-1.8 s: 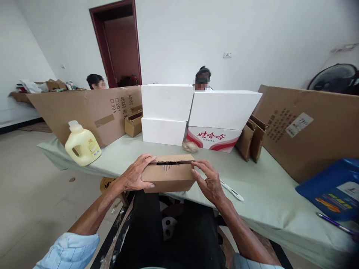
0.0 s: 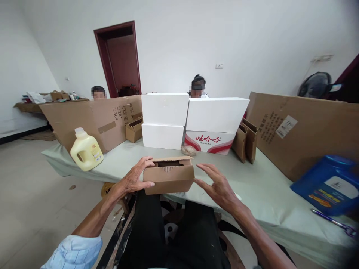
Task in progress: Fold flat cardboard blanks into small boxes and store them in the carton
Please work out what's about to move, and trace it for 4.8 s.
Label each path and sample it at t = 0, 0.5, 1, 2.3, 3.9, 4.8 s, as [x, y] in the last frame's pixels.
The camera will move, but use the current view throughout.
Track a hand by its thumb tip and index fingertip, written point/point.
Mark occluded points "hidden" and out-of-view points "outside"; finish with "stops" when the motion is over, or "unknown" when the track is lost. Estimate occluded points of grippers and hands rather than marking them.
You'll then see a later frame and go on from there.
small brown cardboard box with printed mark: [168, 175] [166, 174] [167, 172] [163, 168] [222, 172] [289, 146]
left hand: [153, 183]/[155, 166] [150, 168]/[156, 158] [148, 176]/[153, 162] [149, 164]/[139, 154] [165, 167]/[162, 160] [163, 176]/[159, 176]
right hand: [197, 177]/[195, 166] [184, 181]/[186, 185] [184, 178]/[184, 177] [201, 234]/[199, 221] [247, 201]/[256, 216] [291, 167]/[289, 170]

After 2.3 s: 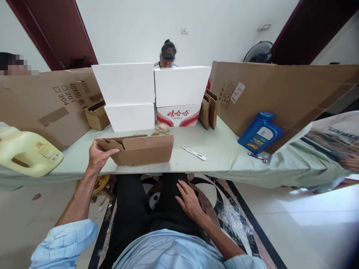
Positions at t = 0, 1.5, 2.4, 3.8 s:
small brown cardboard box with printed mark: [137, 150] [188, 140] [239, 107] [222, 103]
left hand: [120, 149]/[106, 142] [136, 148]/[134, 142] [140, 157]/[137, 158] [140, 159]/[140, 160]
right hand: [179, 194]/[176, 185] [209, 159]/[216, 169] [239, 125]/[238, 127] unknown

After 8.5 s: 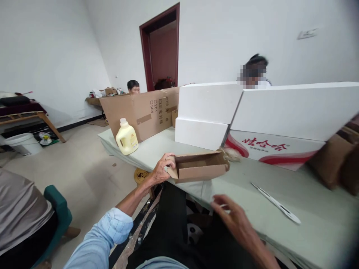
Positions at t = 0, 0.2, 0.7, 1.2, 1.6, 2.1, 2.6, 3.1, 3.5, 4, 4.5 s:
small plain brown cardboard box: [197, 166] [198, 169] [202, 180] [215, 185] [215, 187] [205, 180] [203, 180] [203, 180] [202, 180] [204, 181] [205, 181]
left hand: [167, 173]/[173, 170] [168, 174]/[172, 171] [178, 168]/[175, 164] [175, 188]/[191, 174] [186, 194]/[194, 163] [186, 186]/[188, 156] [188, 185]/[191, 159] [189, 184]/[191, 159] [192, 185]/[194, 163] [195, 181]/[195, 164] [194, 168]/[199, 166]

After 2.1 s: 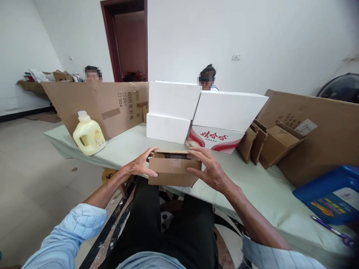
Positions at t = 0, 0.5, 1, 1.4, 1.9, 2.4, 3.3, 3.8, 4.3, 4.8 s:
small plain brown cardboard box: [174, 168] [173, 168] [173, 168] [172, 169] [174, 169] [174, 169] [176, 168] [163, 160] stops
left hand: [158, 176]/[160, 149] [160, 175]/[163, 151] [161, 174]/[162, 151] [163, 175]/[165, 154] [166, 170]/[166, 155] [165, 159]/[170, 156] [160, 177]/[169, 154] [149, 166]/[157, 148] [147, 168]/[156, 150] [146, 169]/[154, 152]
right hand: [188, 166]/[186, 151] [179, 160]/[177, 153] [181, 155]/[180, 159] [180, 156]/[179, 160] [185, 165]/[180, 166] [183, 167]/[177, 168] [199, 156]/[198, 158] [214, 146]/[216, 150] [199, 142]/[201, 144] [197, 145]/[198, 145]

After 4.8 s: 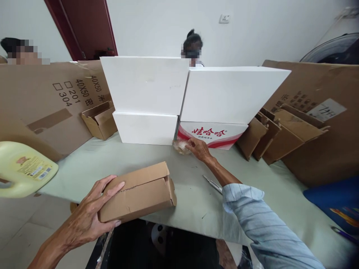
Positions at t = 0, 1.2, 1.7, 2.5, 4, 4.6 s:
small plain brown cardboard box: [138, 193] [138, 194] [140, 192] [135, 206] [139, 212] [143, 209]
left hand: [115, 212]/[123, 183] [115, 212]/[123, 184] [116, 213]/[126, 183] [113, 219]/[106, 192] [93, 261]/[127, 197] [109, 224]/[102, 185]
right hand: [187, 146]/[188, 145] [185, 146]/[181, 146] [183, 146]/[178, 143] [164, 205]/[164, 189] [166, 224]/[170, 217] [172, 218]/[184, 211]

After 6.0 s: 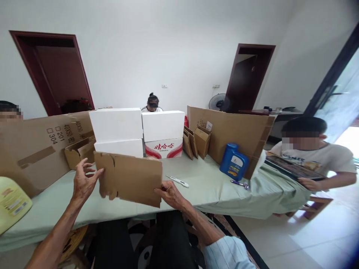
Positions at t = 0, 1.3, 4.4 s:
small plain brown cardboard box: [129, 179] [206, 139] hidden
small open brown cardboard box: [79, 155] [79, 155] [85, 148]
left hand: [103, 169]/[88, 158] [109, 196]/[107, 196] [79, 155]/[78, 153]
right hand: [155, 188]/[161, 194] [213, 151]/[212, 154] unknown

